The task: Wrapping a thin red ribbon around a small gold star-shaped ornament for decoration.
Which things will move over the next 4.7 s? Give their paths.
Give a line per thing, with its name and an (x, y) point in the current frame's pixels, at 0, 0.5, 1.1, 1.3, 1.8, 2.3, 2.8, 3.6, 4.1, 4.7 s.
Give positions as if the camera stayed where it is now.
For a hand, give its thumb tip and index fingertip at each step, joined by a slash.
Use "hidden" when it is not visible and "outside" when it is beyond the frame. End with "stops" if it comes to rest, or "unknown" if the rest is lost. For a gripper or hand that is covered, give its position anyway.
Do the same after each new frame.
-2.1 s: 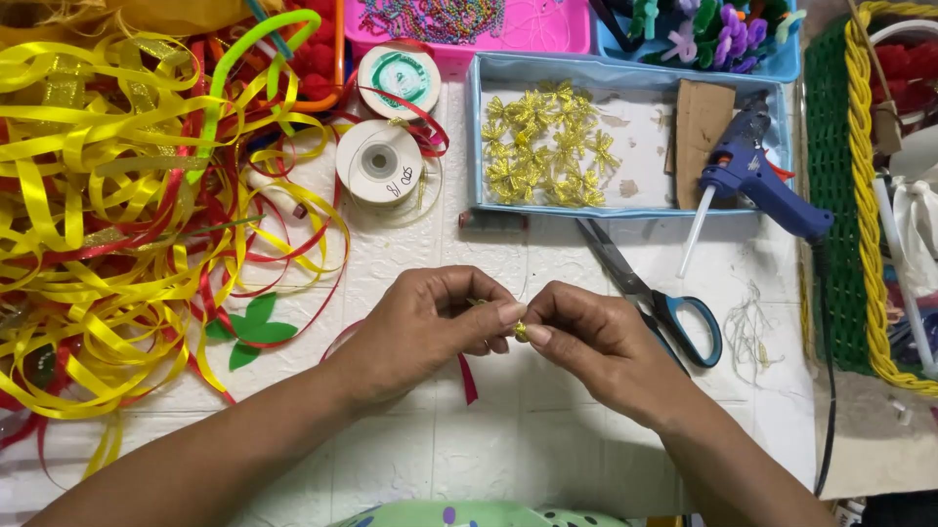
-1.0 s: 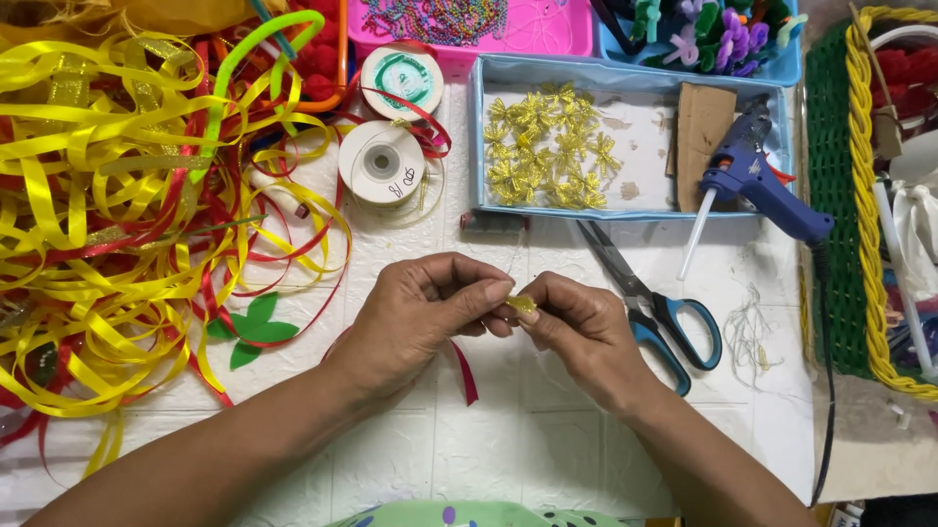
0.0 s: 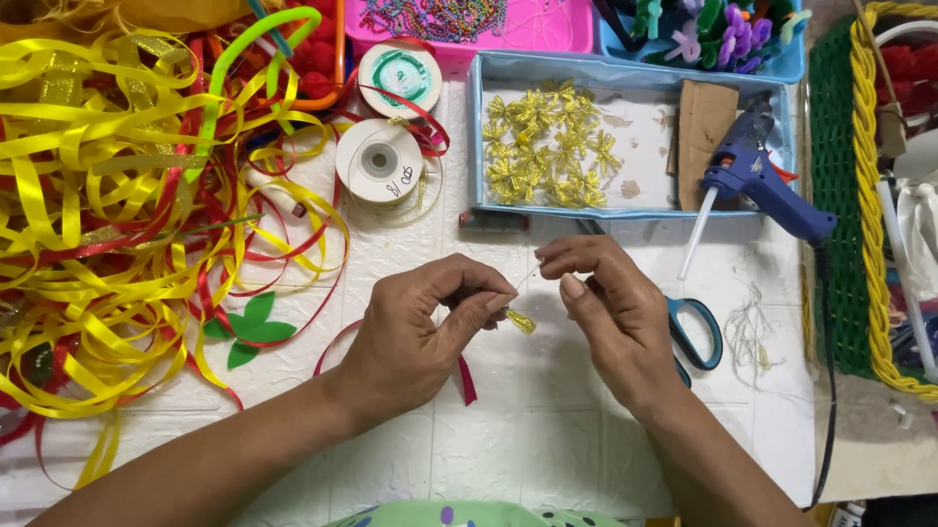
small gold ribbon bow: (517, 319) (526, 328) (528, 315) (522, 316) (527, 315) (519, 310) (529, 311) (527, 298) (513, 283) (528, 321)
left hand: (498, 296)/(509, 295) (511, 307)/(518, 303) (508, 300)/(512, 300) (501, 288)/(503, 289) (508, 299)/(511, 298) (500, 291)/(501, 286) (508, 299)/(511, 295) (517, 324)/(530, 308) (505, 300)/(511, 295) (517, 319)/(512, 314)
right hand: (566, 277)/(544, 278) (532, 323)/(508, 319) (525, 316)/(515, 314) (525, 316)/(518, 325) (530, 315)/(516, 322) (521, 310)/(515, 315) (530, 305)/(530, 315) (524, 308)/(529, 326) (536, 301)/(537, 322) (532, 293)/(528, 313)

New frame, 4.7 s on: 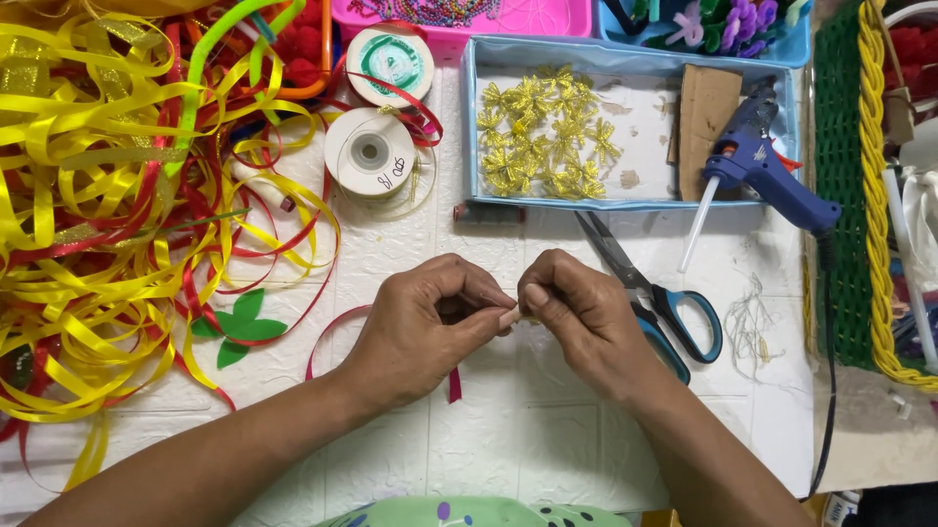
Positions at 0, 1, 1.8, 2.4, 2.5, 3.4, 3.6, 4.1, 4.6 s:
small gold ribbon bow: (525, 318) (511, 307) (504, 318) (516, 367) (518, 367) (510, 366) (507, 374) (498, 347) (504, 331)
left hand: (514, 315)/(509, 311) (504, 296)/(501, 290) (508, 305)/(502, 297) (522, 346)/(511, 341) (522, 343)/(515, 340) (525, 351)/(532, 333) (529, 355)/(530, 351) (514, 322)/(515, 321) (512, 320)/(500, 321)
right hand: (529, 288)/(525, 309) (517, 307)/(513, 323) (530, 301)/(514, 323) (527, 309)/(515, 323) (532, 306)/(518, 321) (541, 313)/(539, 318) (540, 309)/(540, 311) (538, 308)/(536, 316) (528, 324)/(529, 317)

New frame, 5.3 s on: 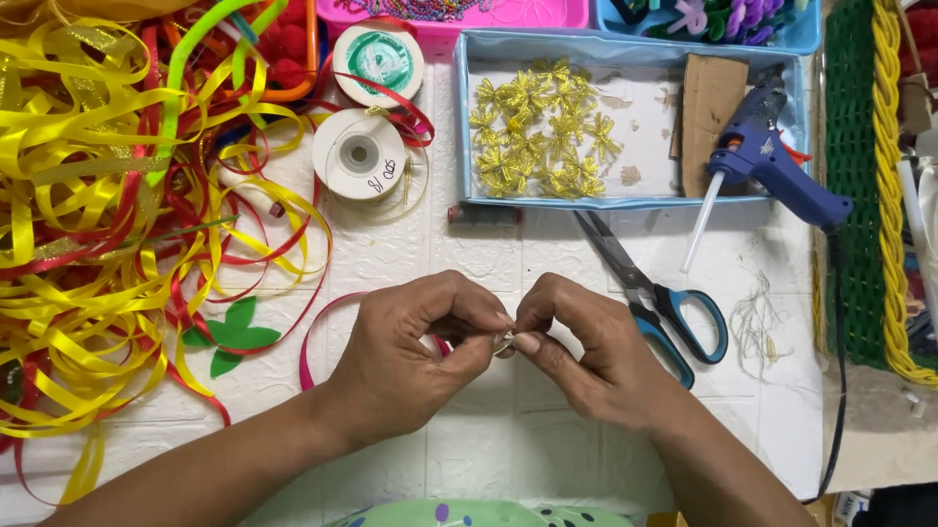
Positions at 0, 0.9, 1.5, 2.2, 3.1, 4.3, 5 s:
small gold ribbon bow: (504, 344) hidden hidden (529, 353) (530, 355) (505, 332) (459, 301)
left hand: (490, 331)/(503, 329) (503, 347)/(515, 348) (502, 347)/(508, 344) (509, 351)/(513, 344) (512, 351)/(508, 349) (482, 298)/(470, 297) (467, 273)/(460, 275)
right hand: (519, 335)/(523, 339) (521, 337)/(520, 343) (516, 328)/(521, 340) (514, 334)/(517, 342) (526, 334)/(522, 347) (533, 341)/(539, 353) (529, 332)/(502, 297)

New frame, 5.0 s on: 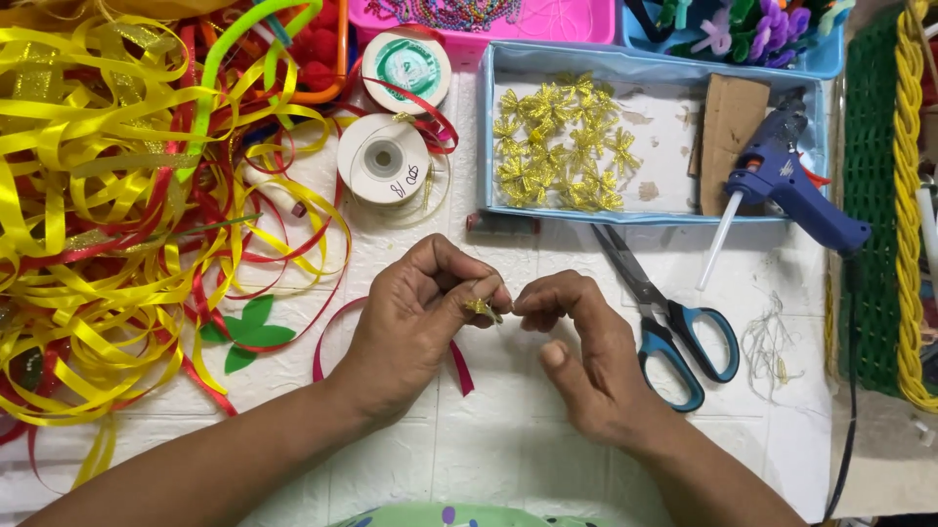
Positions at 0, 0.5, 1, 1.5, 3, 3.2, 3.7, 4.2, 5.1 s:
small gold ribbon bow: (481, 309) (494, 325) (530, 345) (530, 344) (514, 345) (515, 349) (502, 369) (497, 375) (513, 354)
left hand: (490, 282)/(482, 283) (499, 299)/(489, 294) (508, 306)/(496, 300) (513, 315)/(507, 299) (508, 320)/(512, 271) (506, 325)/(502, 288) (511, 338)/(508, 330) (508, 345)/(513, 336) (506, 330)/(503, 318)
right hand: (553, 343)/(523, 307) (540, 332)/(520, 335) (545, 332)/(540, 340) (542, 329)/(536, 343) (530, 326)/(524, 323) (532, 320)/(524, 327) (536, 326)/(534, 336) (544, 307)/(521, 301) (527, 328)/(515, 349)

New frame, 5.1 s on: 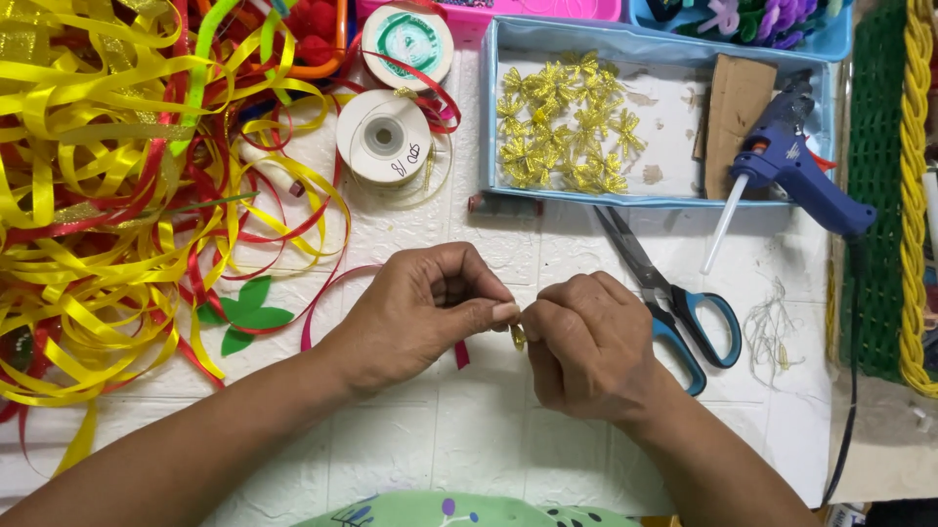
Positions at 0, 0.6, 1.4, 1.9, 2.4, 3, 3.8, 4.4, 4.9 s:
small gold ribbon bow: (517, 335) (519, 289) (533, 210) (527, 253) (549, 236) (534, 228) (538, 243) (503, 203) (479, 209)
left hand: (510, 311)/(507, 299) (492, 279)/(498, 276) (525, 202)/(501, 218) (516, 222)/(508, 257) (510, 224)/(474, 222) (488, 188)/(438, 186) (516, 222)/(494, 213) (504, 190)/(477, 181) (403, 77)/(385, 55)
right hand: (531, 308)/(520, 329) (524, 301)/(517, 254) (572, 194)/(525, 201) (535, 225)/(526, 205) (553, 224)/(540, 228) (576, 218)/(574, 223) (578, 177)/(562, 199) (522, 207)/(521, 207) (511, 227)/(505, 219)

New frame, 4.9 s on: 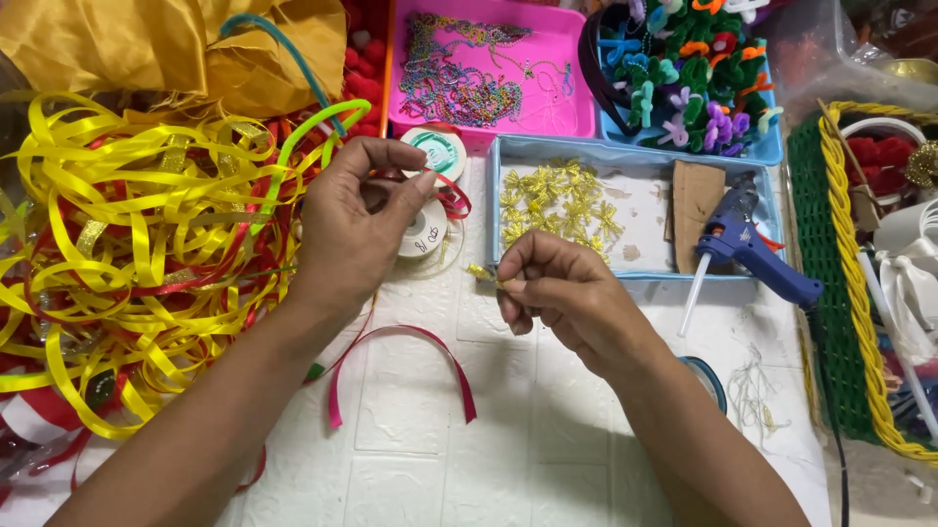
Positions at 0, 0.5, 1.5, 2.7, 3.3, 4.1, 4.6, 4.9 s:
small gold ribbon bow: (485, 274) (502, 261) (500, 330) (502, 317) (492, 302) (496, 305) (504, 309) (504, 311)
blue and black scissors: (695, 372) (695, 372) (695, 372) (646, 353) (587, 411) (577, 396) (574, 383) (576, 382)
left hand: (431, 177)/(419, 163) (506, 255)/(502, 250) (504, 325)/(505, 333) (506, 307)/(506, 322) (490, 296)/(500, 283) (494, 298)/(503, 295) (498, 304)/(504, 310) (498, 305)/(504, 312)
right hand: (511, 288)/(506, 281) (510, 277)/(508, 270) (556, 317)/(557, 330) (682, 417)/(696, 383) (624, 454)/(600, 464) (601, 447)/(586, 431) (597, 440)/(590, 422) (597, 432)/(592, 423)

